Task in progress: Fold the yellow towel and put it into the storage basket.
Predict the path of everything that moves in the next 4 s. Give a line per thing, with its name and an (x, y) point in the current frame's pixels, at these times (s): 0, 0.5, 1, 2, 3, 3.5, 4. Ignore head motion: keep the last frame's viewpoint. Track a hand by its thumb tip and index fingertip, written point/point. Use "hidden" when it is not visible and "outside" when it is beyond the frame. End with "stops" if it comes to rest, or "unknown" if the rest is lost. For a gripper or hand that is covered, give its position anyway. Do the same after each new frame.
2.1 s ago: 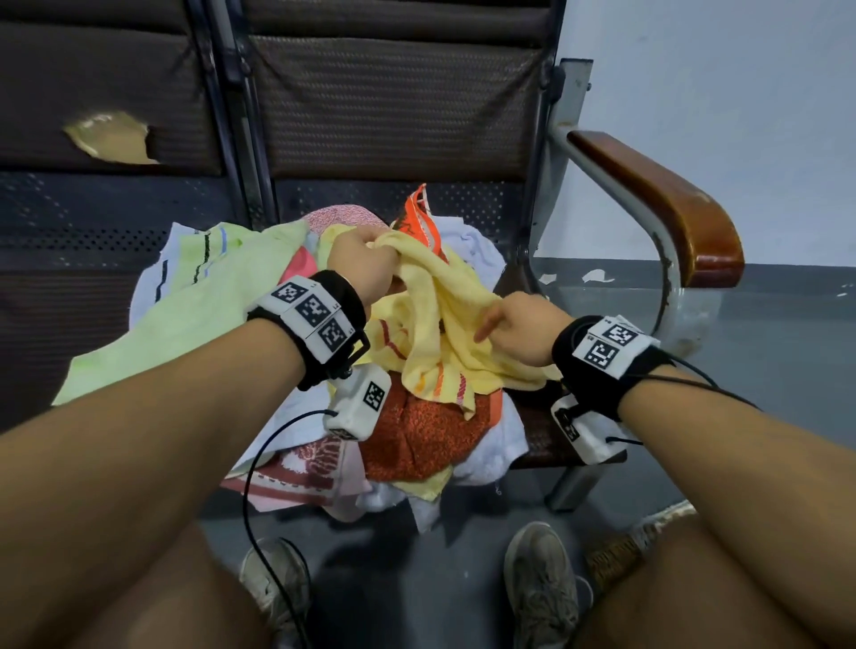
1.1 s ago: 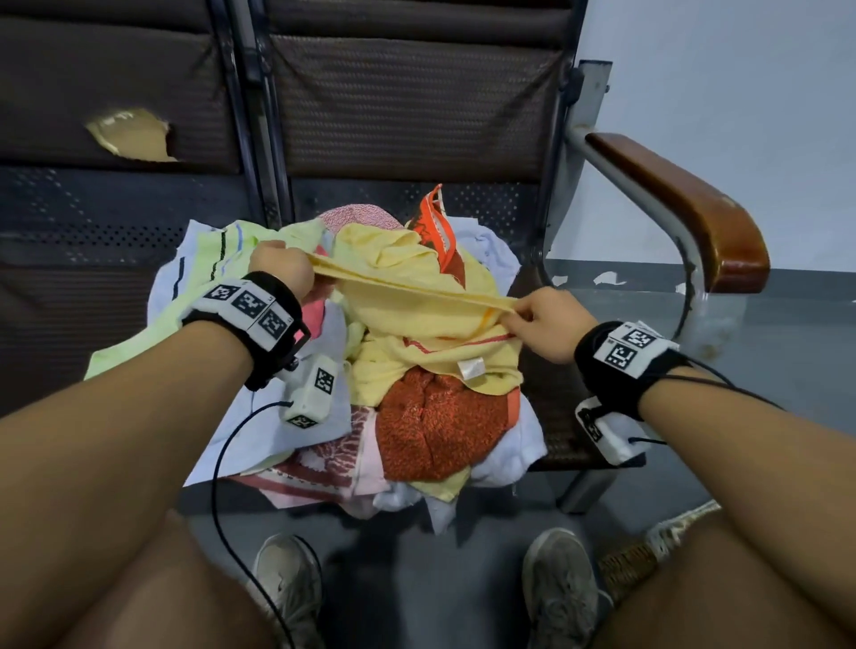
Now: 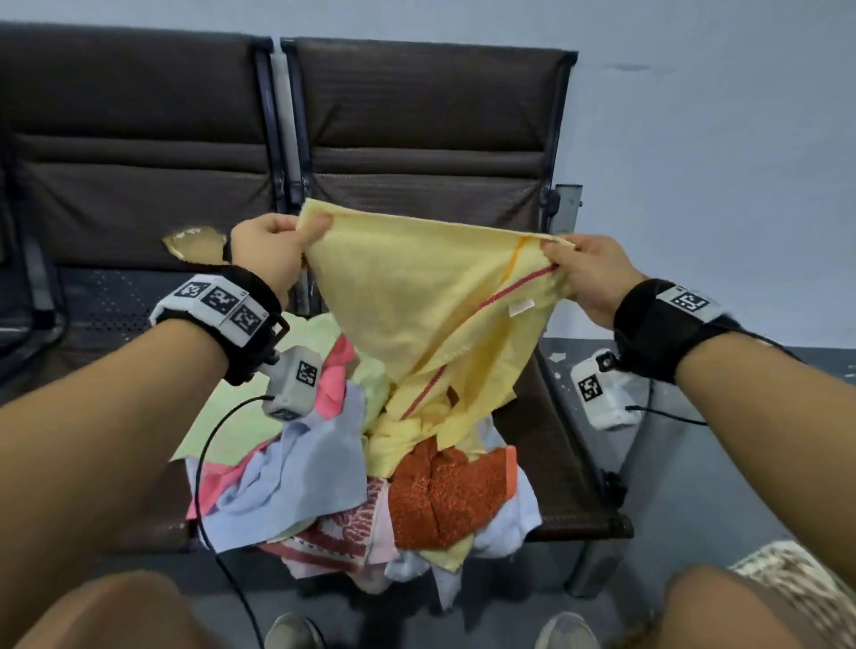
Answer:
yellow striped towel: (428, 301) (417, 306) (442, 321) (464, 305) (449, 433) (444, 422) (452, 426)
left hand: (326, 215)/(313, 229) (297, 175)/(303, 223) (416, 181)/(417, 202) (439, 194)/(440, 203) (411, 402)/(411, 397) (412, 406)/(421, 395) (418, 409)/(406, 416)
right hand: (540, 245)/(531, 259) (554, 185)/(543, 217) (495, 209)/(485, 226) (522, 218)/(527, 238) (483, 415)/(474, 406) (468, 404)/(463, 403) (489, 422)/(480, 434)

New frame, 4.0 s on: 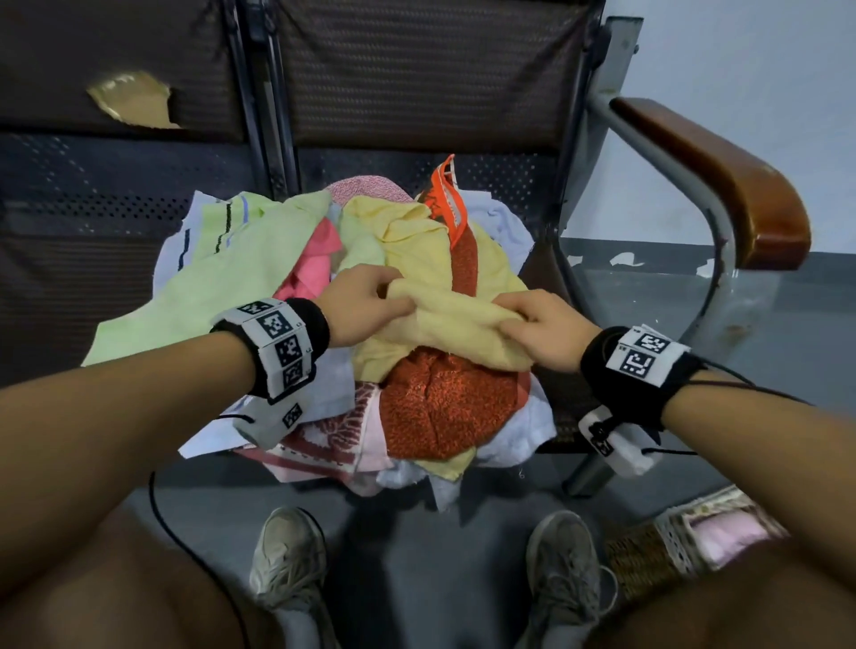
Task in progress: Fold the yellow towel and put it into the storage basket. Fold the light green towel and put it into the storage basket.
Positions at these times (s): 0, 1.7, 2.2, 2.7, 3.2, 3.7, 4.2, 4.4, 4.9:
yellow striped towel: (457, 325) (752, 373) outside (753, 631) outside hidden hidden hidden hidden
light green towel: (221, 278) (221, 278) (221, 278) (221, 278) (221, 278) (221, 278) (221, 278) (163, 254) (190, 234)
left hand: (416, 306)/(401, 313) (701, 411)/(680, 377) (835, 622)/(841, 615) (720, 613)/(689, 581) outside/(851, 584) (603, 330)/(596, 338) (291, 311)/(259, 277) (259, 330)/(246, 327) (253, 284)/(249, 300)
right hand: (502, 323)/(490, 336) (803, 325)/(764, 301) outside (785, 615)/(773, 631) (840, 575)/(823, 582) (656, 321)/(630, 324) (372, 314)/(366, 315) (356, 320)/(350, 321) (336, 308)/(326, 310)

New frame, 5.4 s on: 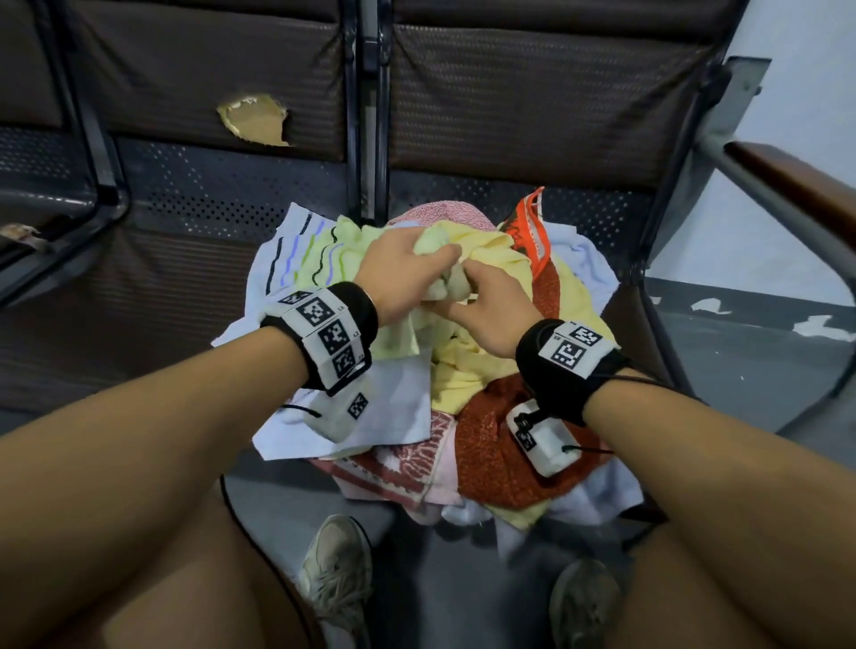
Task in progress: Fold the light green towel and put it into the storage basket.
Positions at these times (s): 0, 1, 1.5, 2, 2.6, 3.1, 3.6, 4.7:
light green towel: (408, 314) (481, 338) (480, 329) (479, 336) (461, 306) (467, 301) (468, 338) (475, 301)
left hand: (456, 246)/(446, 266) (450, 340)/(440, 329) (464, 267)/(453, 281) (491, 296)/(473, 302) (432, 216)/(449, 218) (401, 237)/(434, 239) (363, 226)/(383, 201) (355, 184)/(362, 221)
right hand: (428, 301)/(442, 291) (551, 300)/(536, 308) (556, 343)/(570, 355) (534, 274)/(541, 292) (480, 377)/(459, 390) (526, 262)/(507, 291) (523, 314)/(559, 346) (659, 278)/(629, 212)

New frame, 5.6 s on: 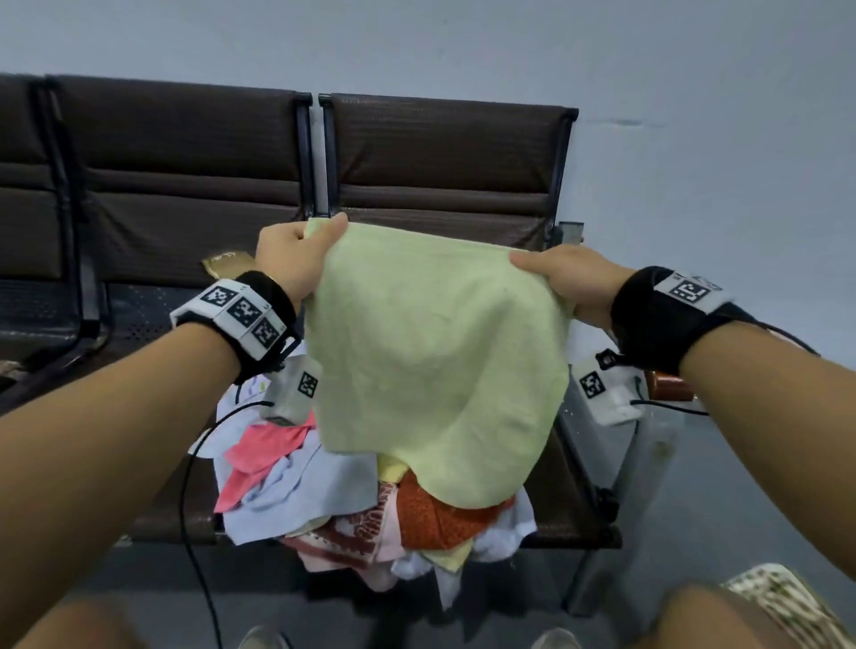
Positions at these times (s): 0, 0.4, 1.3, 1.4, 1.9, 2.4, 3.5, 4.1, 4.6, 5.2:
light green towel: (439, 351) (439, 353) (453, 274) (446, 267) (436, 458) (434, 420) (438, 443) (453, 439) (550, 446) outside
left hand: (346, 212)/(337, 253) (464, 255)/(467, 279) (429, 201)/(431, 205) (412, 225)/(423, 222) (386, 456)/(396, 462) (393, 382)/(392, 389) (408, 398)/(395, 397) (433, 411)/(414, 410) (550, 397)/(546, 389) outside
right hand: (508, 255)/(501, 285) (459, 239)/(439, 272) (505, 220)/(510, 243) (498, 238)/(495, 260) (476, 460)/(476, 469) (475, 393)/(474, 400) (461, 435)/(470, 447) (471, 443)/(483, 450) (557, 416)/(548, 404) outside

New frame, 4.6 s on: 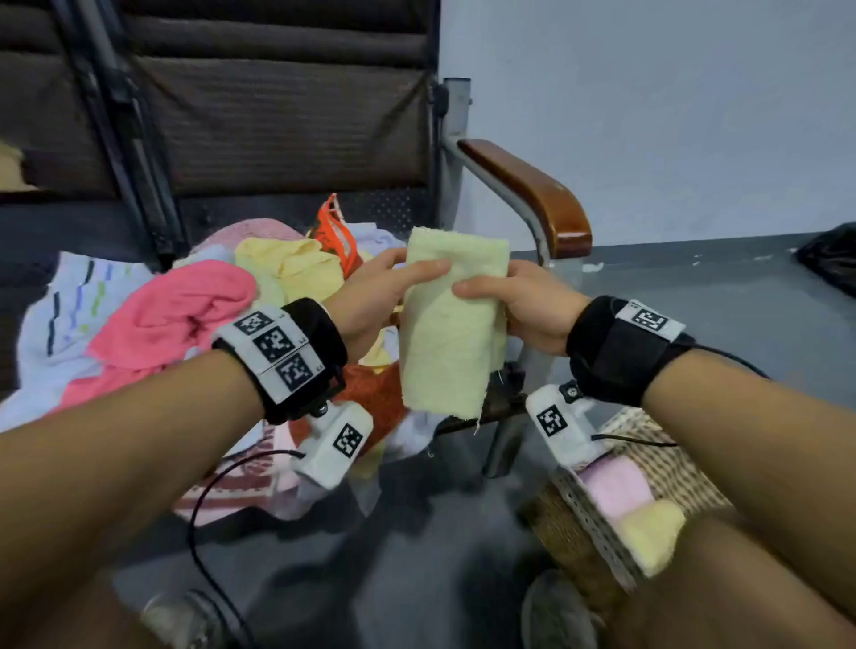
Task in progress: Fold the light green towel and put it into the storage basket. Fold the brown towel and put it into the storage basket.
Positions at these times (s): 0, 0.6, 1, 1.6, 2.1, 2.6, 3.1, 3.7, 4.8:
light green towel: (452, 321) (716, 496) (655, 541) (662, 527) (662, 527) hidden hidden hidden hidden
brown towel with orange trim: (374, 399) (374, 399) (374, 399) (374, 399) (374, 399) (336, 404) (326, 377) (302, 368) (326, 336)
left hand: (447, 266)/(442, 260) (689, 486)/(676, 486) unknown
right hand: (457, 287)/(447, 278) (748, 490)/(720, 482) (673, 527)/(666, 529) (689, 470)/(676, 478) (434, 325)/(431, 339) (323, 375)/(351, 353) (344, 308)/(331, 297) (338, 299)/(339, 293) (392, 294)/(404, 309)

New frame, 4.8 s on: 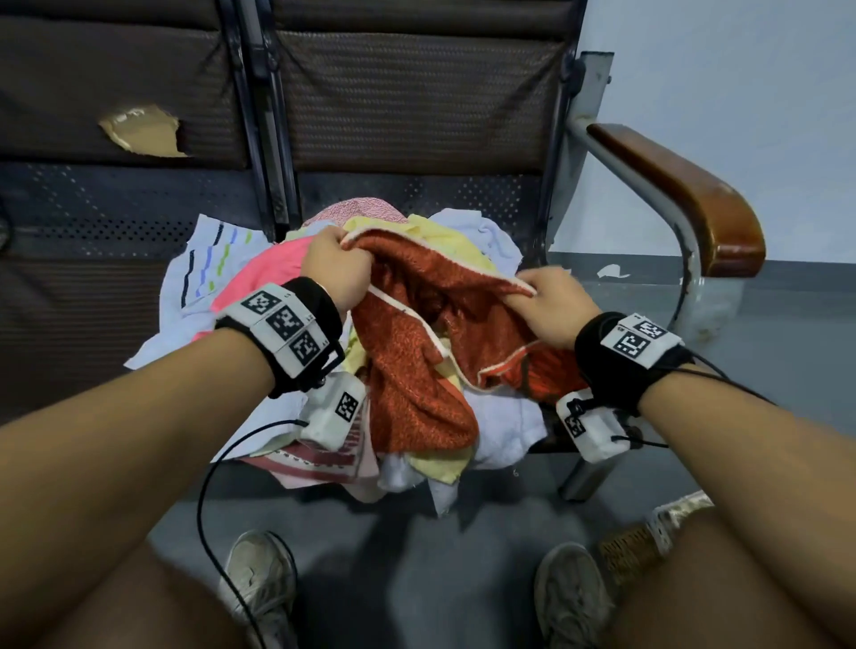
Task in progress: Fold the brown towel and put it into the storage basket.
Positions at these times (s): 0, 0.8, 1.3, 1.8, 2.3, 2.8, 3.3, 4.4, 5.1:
brown towel with orange trim: (435, 335) (413, 343) (419, 319) (427, 332) (435, 339) (435, 342) (426, 302) (469, 196) (501, 238)
left hand: (371, 260)/(375, 258) (372, 233)/(384, 234) (310, 247)/(318, 220) (342, 247)/(326, 245) (344, 252)/(348, 257) (290, 264)/(313, 257) (276, 198)/(296, 219) outside/(314, 52) (459, 140)/(470, 99)
right hand: (500, 295)/(513, 313) (402, 307)/(423, 337) (464, 252)/(497, 281) (488, 324)/(517, 338) (530, 312)/(539, 332) (546, 312)/(536, 295) (529, 245)/(542, 273) (584, 49)/(590, 112) (547, 141)/(544, 125)

